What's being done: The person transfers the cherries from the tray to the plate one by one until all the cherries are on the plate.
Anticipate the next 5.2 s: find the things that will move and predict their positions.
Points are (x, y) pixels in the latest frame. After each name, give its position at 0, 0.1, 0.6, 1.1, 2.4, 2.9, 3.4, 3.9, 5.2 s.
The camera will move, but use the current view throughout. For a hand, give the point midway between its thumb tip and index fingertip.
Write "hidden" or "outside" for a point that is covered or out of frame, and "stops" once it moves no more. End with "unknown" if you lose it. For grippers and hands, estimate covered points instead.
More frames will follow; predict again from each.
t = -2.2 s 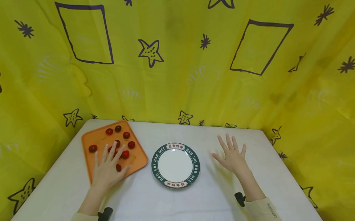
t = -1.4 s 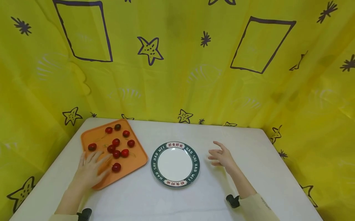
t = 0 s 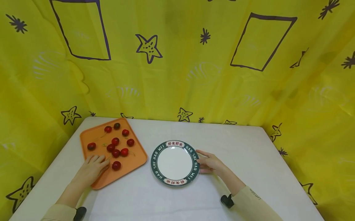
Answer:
dark red cherry: (116, 165) (117, 165) (121, 159) (138, 148) (177, 149) (181, 152) stops
left hand: (110, 167) (109, 166) (112, 161) (131, 150) (172, 148) (176, 152) (174, 151) (166, 148) (112, 154)

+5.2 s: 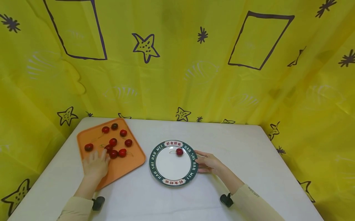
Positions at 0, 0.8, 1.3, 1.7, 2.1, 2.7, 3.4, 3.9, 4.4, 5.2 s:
dark red cherry: (114, 154) (114, 154) (113, 153) (120, 147) (132, 140) (156, 138) (171, 146) stops
left hand: (110, 155) (108, 160) (109, 159) (114, 152) (126, 144) (150, 142) (166, 147) (167, 150) (165, 148) (144, 148)

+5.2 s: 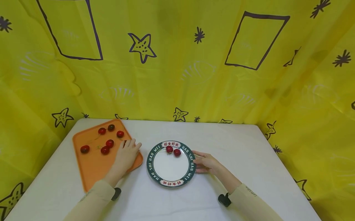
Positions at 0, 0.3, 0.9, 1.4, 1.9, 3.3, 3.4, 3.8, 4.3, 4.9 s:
dark red cherry: (105, 150) (105, 150) (105, 150) (104, 150) (105, 151) (126, 137) (130, 137) (146, 141) (158, 149) (164, 154)
left hand: (141, 149) (125, 146) (103, 147) (102, 149) (100, 150) (122, 139) (126, 139) (141, 143) (155, 150) (160, 154)

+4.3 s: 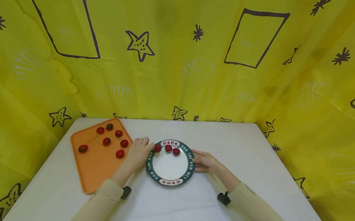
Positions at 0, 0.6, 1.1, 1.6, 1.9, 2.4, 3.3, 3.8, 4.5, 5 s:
dark red cherry: (157, 148) (163, 153) stops
red cherry: (106, 142) (106, 142) (106, 142) (106, 142) (106, 142) (106, 142) (106, 142) (106, 142) (105, 140) (118, 130)
left hand: (154, 149) (159, 153) (157, 154) (154, 150) (144, 147) (119, 142) (102, 143) (100, 145) (102, 146) (113, 135)

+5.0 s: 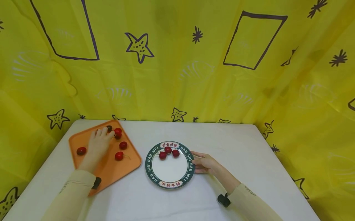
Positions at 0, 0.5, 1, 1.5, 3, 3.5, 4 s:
red cherry: (118, 131) (140, 130) (163, 140) (171, 153) (169, 158) stops
left hand: (112, 137) (133, 137) (155, 147) (165, 158) (154, 154) (136, 153) (126, 156)

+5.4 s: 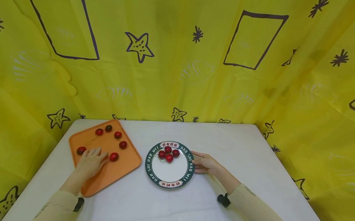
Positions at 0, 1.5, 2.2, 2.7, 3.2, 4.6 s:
red cherry: (114, 157) (154, 144) (175, 153) (179, 158) stops
left hand: (109, 159) (146, 149) (171, 156) (175, 161) (175, 163) (127, 141)

